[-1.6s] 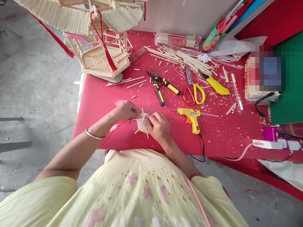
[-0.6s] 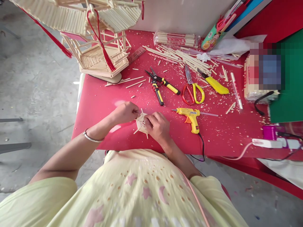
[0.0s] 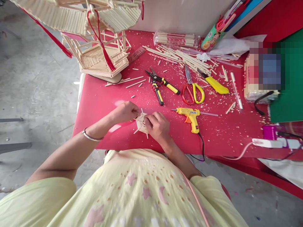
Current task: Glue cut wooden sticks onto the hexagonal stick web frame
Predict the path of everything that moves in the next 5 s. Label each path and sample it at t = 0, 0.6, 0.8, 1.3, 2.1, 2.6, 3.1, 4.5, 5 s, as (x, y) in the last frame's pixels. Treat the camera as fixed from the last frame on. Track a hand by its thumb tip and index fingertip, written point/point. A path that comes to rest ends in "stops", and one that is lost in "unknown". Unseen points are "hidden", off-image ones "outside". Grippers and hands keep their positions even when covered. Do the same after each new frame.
yellow hot glue gun: (190, 116) (190, 116) (190, 116) (187, 115) (163, 109) (149, 110) (140, 106) (144, 107) (149, 107)
short cut wooden stick: (139, 116) (139, 116) (139, 116) (139, 116) (134, 120) (136, 120) (135, 120) (133, 120) (132, 121)
left hand: (137, 115)/(137, 118) (135, 115)/(137, 118) (135, 115)/(138, 118) (136, 115)/(137, 119) (131, 121)/(133, 124) (132, 121)/(135, 124) (132, 120)/(133, 124) (129, 121)/(132, 125) (129, 122)/(134, 124)
right hand: (146, 119)/(145, 118) (147, 119)/(145, 118) (146, 119)/(145, 118) (187, 121)/(189, 112) (167, 119)/(168, 116) (153, 117)/(158, 110) (146, 112)/(152, 105) (150, 112)/(157, 108) (151, 115)/(158, 110)

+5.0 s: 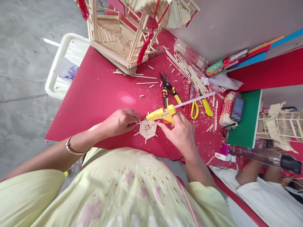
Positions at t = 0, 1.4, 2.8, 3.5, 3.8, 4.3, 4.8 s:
yellow hot glue gun: (163, 115) (158, 115) (167, 113) (165, 115) (166, 115) (169, 120) (169, 122)
right hand: (161, 122)/(168, 119) (165, 121)/(165, 117) (174, 120)/(173, 117) (173, 120)/(172, 116) (173, 121)/(172, 117) (163, 126)/(170, 127) (164, 127)/(169, 126)

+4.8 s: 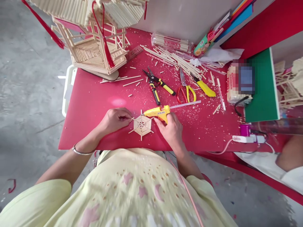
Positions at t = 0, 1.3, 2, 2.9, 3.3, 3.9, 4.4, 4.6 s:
yellow hot glue gun: (160, 113) (180, 119) stops
short cut wooden stick: (132, 118) (137, 115) stops
left hand: (131, 120)/(131, 121) (136, 115)/(133, 118) (138, 116)/(136, 119) (137, 117)/(136, 119) (137, 116)/(135, 119) (137, 116)/(135, 118) (138, 115)/(137, 117) (137, 115)/(138, 116)
right hand: (157, 119)/(163, 117) (172, 124)/(175, 119) (147, 131)/(145, 124) (147, 131)/(145, 124) (147, 131)/(144, 124) (147, 131)/(144, 124) (146, 131)/(145, 121) (145, 131)/(144, 121)

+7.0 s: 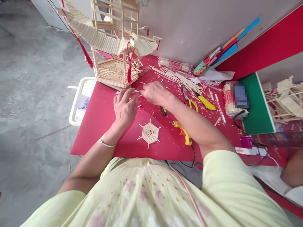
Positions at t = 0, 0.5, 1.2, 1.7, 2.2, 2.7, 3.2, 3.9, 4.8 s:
scissors with red and yellow handles: (189, 101) (189, 101) (189, 101) (189, 101) (189, 101) (189, 101) (186, 101) (153, 118) (152, 121)
thin wooden stick: (138, 96) (139, 95) (130, 123) (136, 125) (139, 126) (139, 119) (145, 115) (134, 112) (135, 111)
left hand: (138, 102)/(139, 99) (136, 101)/(137, 102) (128, 132)/(130, 131) (132, 130)/(133, 130) (135, 130)/(134, 131) (138, 127)/(140, 124) (146, 124)/(146, 125) (136, 118)/(136, 117) (141, 117)/(143, 119)
right hand: (146, 92)/(144, 95) (156, 132)/(152, 124) (149, 148)/(155, 131) (148, 149)/(154, 136) (150, 145)/(153, 134) (167, 124)/(167, 116) (187, 108)/(191, 100) (149, 134)/(153, 115) (149, 134)/(152, 118)

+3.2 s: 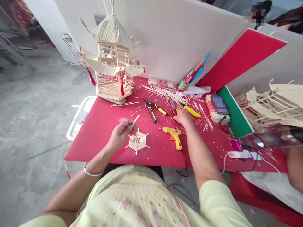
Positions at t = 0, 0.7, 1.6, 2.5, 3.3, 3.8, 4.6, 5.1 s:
scissors with red and yellow handles: (174, 110) (141, 121) (141, 124) (141, 121) (140, 121) (140, 120) (150, 116) (167, 117)
thin wooden stick: (135, 120) (126, 119) (127, 117) (131, 113) (132, 112) (133, 113) (131, 113) (126, 116)
left hand: (134, 125)/(136, 127) (126, 120)/(127, 120) (129, 118)/(131, 121) (134, 112)/(132, 113) (135, 111)/(132, 113) (136, 111)/(135, 114) (134, 112)/(133, 112) (137, 116)/(133, 120)
right hand: (175, 116)/(178, 109) (137, 132)/(141, 118) (137, 133)/(140, 120) (136, 128)/(142, 117) (139, 123)/(139, 119) (141, 122)/(141, 119) (151, 119)/(151, 117) (170, 113)/(170, 111)

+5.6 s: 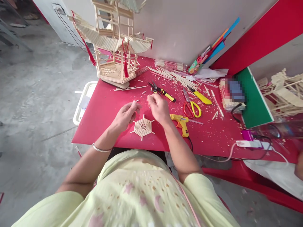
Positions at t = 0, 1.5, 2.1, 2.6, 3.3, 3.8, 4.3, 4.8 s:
scissors with red and yellow handles: (190, 105) (190, 105) (190, 105) (190, 105) (189, 103) (194, 93) (149, 107) (147, 102)
thin wooden stick: (135, 102) (139, 118) (139, 119) (139, 118) (144, 103) (144, 98) (138, 100) (138, 97)
left hand: (137, 103)/(138, 109) (128, 121)/(134, 120) (130, 121)/(135, 120) (129, 121)/(134, 121) (144, 109)/(143, 105) (144, 103)/(144, 104) (141, 102)/(141, 102) (139, 99)/(140, 94)
right hand: (151, 93)/(149, 101) (147, 116)/(142, 115) (147, 116)/(142, 116) (146, 116)/(142, 116) (190, 106)/(192, 102) (183, 100)/(193, 92) (143, 113)/(149, 103) (141, 110)/(147, 100)

